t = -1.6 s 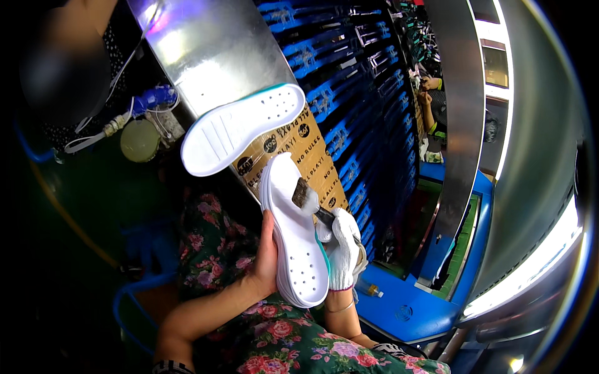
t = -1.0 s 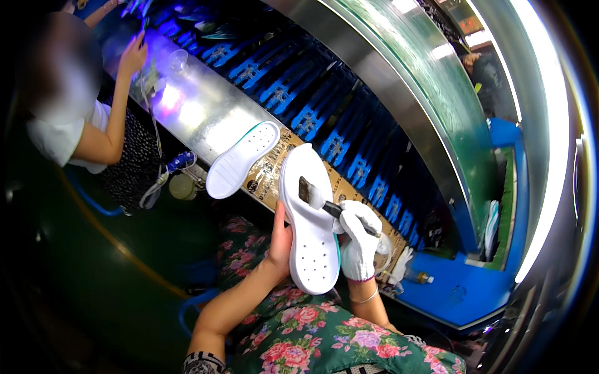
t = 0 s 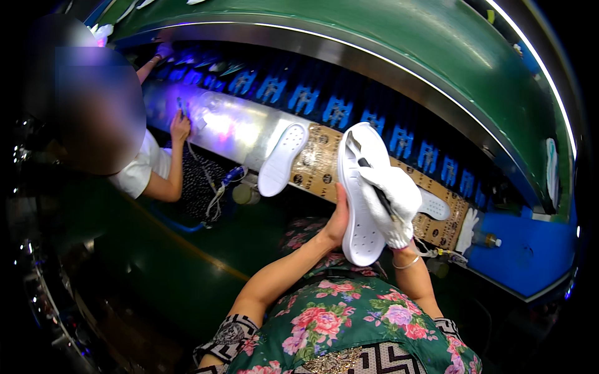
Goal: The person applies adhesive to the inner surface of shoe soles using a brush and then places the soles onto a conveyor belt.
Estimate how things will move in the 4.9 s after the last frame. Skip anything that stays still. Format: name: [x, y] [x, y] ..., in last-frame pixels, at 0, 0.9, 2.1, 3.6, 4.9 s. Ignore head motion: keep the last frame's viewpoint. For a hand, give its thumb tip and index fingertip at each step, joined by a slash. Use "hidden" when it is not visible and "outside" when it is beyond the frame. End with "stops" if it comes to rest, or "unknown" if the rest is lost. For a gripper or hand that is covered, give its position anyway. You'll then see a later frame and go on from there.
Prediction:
white shoe sole with teal stripe: [361, 194] [350, 184] [325, 160] [318, 129] [347, 175]
black-handled glue brush: [365, 166] [366, 163] [345, 172] [335, 219] [331, 203]
left hand: [334, 180]/[373, 177] [313, 173]/[358, 165] [286, 154]/[336, 142] [278, 116]/[348, 129] [374, 155]/[347, 160]
right hand: [369, 182]/[370, 172] [369, 177]/[371, 167] [353, 194]/[352, 184] [342, 229]/[339, 221] [339, 223]/[331, 216]

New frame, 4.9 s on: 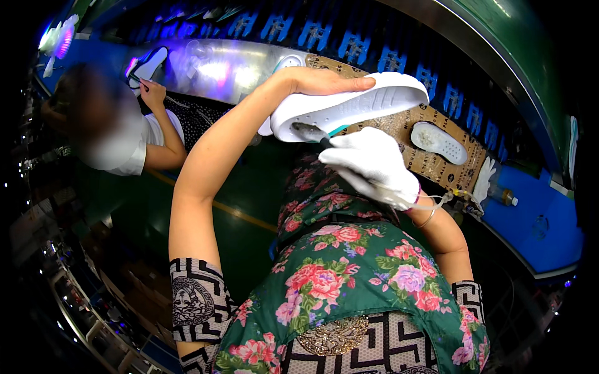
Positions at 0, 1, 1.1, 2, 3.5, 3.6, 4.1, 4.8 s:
white shoe sole with teal stripe: [348, 108] [344, 91] [346, 93] [338, 106] [319, 75] [320, 74] [310, 59] [329, 59]
black-handled glue brush: [328, 142] [384, 86] [376, 86] [364, 127] [355, 100] [349, 103] [340, 128] [342, 129]
left hand: [378, 85]/[349, 92] [323, 70]/[358, 72] [334, 82]/[361, 83] [294, 112]/[347, 91] [286, 90]/[342, 67] [285, 89]/[343, 66] [273, 78]/[344, 59] [271, 65]/[351, 56]
right hand: [339, 166]/[328, 158] [388, 94]/[389, 85] [382, 96]/[382, 87] [369, 136]/[370, 128] [354, 130]/[352, 112] [350, 132]/[347, 115] [348, 146]/[341, 129] [346, 146]/[343, 138]

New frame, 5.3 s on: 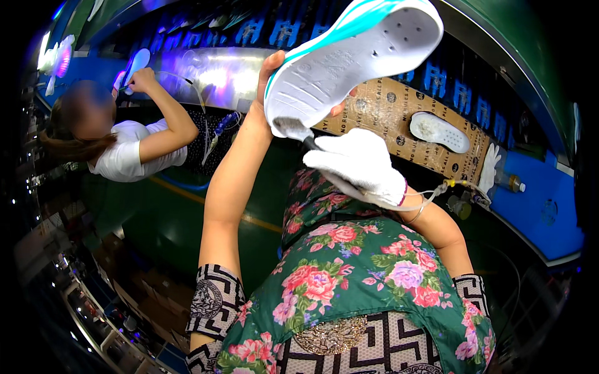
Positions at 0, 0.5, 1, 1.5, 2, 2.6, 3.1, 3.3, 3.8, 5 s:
white shoe sole with teal stripe: [348, 64] [366, 73] [346, 54] [338, 84] [272, 77] outside stops
black-handled glue brush: [313, 144] [312, 159] [316, 147] [369, 75] [372, 100] [355, 94] [360, 96] [361, 95] [382, 114] [413, 113]
white shoe sole with teal stripe: hidden hidden hidden hidden outside outside outside outside outside [327, 144]
left hand: [264, 49]/[347, 59] [289, 53]/[357, 65] [272, 52]/[345, 49] [296, 80]/[340, 71] [212, 110]/[270, 64] [127, 4]/outside outside outside outside [313, 60]/[327, 54]
right hand: [329, 166]/[309, 158] [327, 176]/[317, 170] [328, 161]/[323, 150] [374, 84]/[373, 75] [387, 99]/[385, 97] [368, 90]/[370, 85] [372, 95]/[374, 87] [372, 92]/[372, 88] [393, 114]/[394, 110] [431, 120]/[429, 106]

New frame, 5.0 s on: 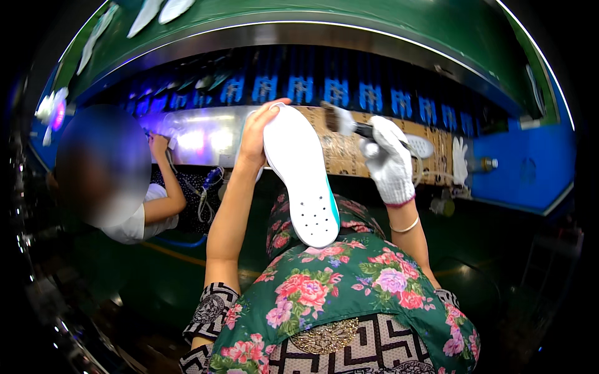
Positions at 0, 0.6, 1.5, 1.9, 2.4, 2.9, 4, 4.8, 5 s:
black-handled glue brush: [363, 130] [351, 133] [348, 110] [322, 117] [303, 157] [298, 160] [307, 169] [311, 165] [315, 155]
white shoe sole with teal stripe: [300, 176] [325, 159] [328, 149] [310, 138] [278, 124] [268, 106] [306, 103] [326, 134] [328, 132]
left hand: [276, 108]/[287, 100] [290, 140]/[349, 144] [289, 136]/[351, 138] [269, 129]/[317, 120] [239, 125]/[305, 109] [234, 111]/[306, 110] [269, 75]/[327, 91] [349, 106]/[333, 112] [353, 105]/[336, 112]
right hand: [379, 131]/[375, 121] [363, 143]/[361, 132] [352, 131]/[352, 114] [332, 140]/[328, 131] [316, 176]/[308, 161] [311, 175]/[304, 168] [317, 187]/[306, 180] [324, 177]/[315, 170] [327, 169]/[318, 161]

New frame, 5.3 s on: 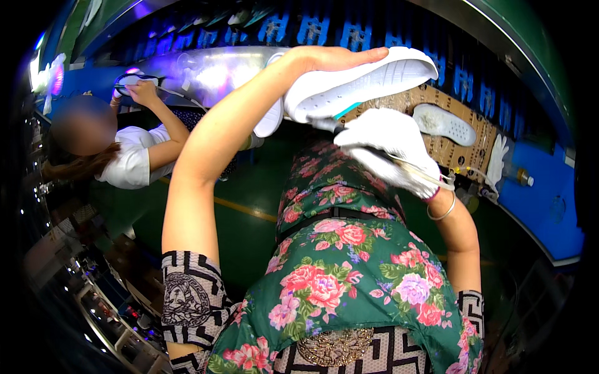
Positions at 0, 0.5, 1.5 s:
black-handled glue brush: [341, 131] [405, 72] [370, 105]
white shoe sole with teal stripe: [358, 85] [356, 75] [340, 84]
left hand: [392, 57]/[368, 71] [332, 47]/[379, 61] [295, 94]/[357, 73]
right hand: [353, 150]/[347, 140] [414, 81]/[415, 71] [377, 131]/[380, 115]

